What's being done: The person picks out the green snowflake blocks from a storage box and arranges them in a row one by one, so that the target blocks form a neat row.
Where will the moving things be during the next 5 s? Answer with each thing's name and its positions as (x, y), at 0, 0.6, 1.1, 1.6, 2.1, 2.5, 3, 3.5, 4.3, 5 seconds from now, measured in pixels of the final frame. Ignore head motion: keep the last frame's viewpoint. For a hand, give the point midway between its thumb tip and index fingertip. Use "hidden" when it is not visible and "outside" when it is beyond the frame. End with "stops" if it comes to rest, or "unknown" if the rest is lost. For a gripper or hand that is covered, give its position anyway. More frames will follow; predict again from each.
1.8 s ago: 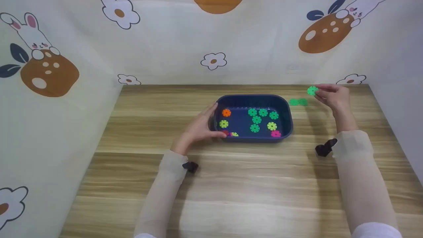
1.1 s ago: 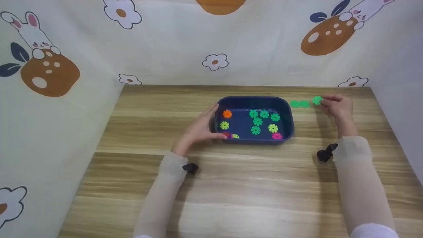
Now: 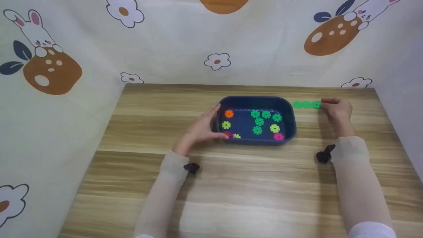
right hand: (318, 104) (316, 100) (309, 98) (298, 97) (286, 99) (274, 103) (259, 114) (255, 130) stops

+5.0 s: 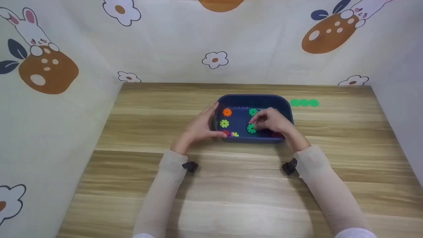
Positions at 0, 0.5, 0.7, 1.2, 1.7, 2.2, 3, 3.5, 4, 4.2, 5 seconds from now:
green snowflake block: (252, 128) (254, 119) (256, 115) (270, 103) (288, 94) (308, 91) (326, 95) (326, 100) (325, 102) (324, 103) (322, 104)
right hand: (250, 128) (253, 118) (256, 113) (270, 101) (289, 93) (309, 90) (327, 95) (325, 100) stops

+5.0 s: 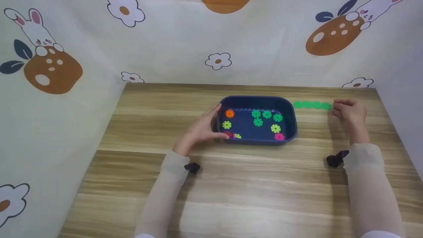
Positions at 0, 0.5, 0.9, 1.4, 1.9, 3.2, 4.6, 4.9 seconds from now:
right hand: (329, 104) (323, 101) (312, 98) (296, 96) (279, 98) (257, 123) (252, 125) (251, 126)

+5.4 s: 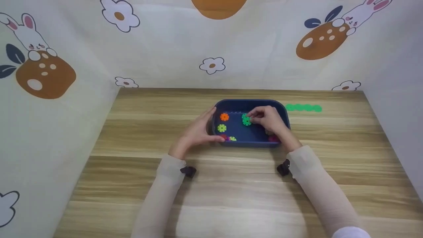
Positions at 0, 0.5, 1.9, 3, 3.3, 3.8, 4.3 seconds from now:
green snowflake block: (247, 121) (259, 107) (326, 99) (327, 109) stops
right hand: (247, 120) (260, 105) (326, 100) (328, 109) (328, 109) (329, 109) (325, 106)

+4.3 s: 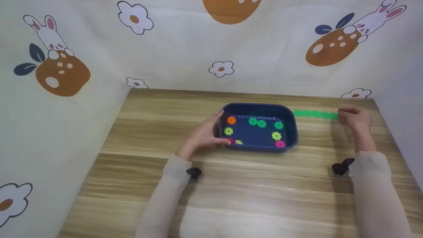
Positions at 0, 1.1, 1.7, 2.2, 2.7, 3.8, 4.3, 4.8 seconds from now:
green snowflake block: (262, 124) (262, 124) (262, 124) (261, 124) (260, 126) (260, 119) (272, 110) (292, 101)
right hand: (334, 113) (292, 105) (263, 113) (259, 124) (258, 128) (258, 119) (271, 111) (289, 102)

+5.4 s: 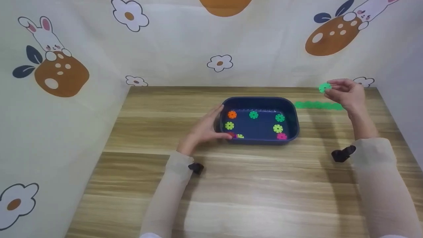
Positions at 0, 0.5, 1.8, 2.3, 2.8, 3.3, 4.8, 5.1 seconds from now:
green snowflake block: (325, 88) (348, 95) (347, 108) stops
right hand: (324, 89) (345, 96) (350, 106) (351, 105) (342, 102) (329, 99) (273, 97) (262, 102)

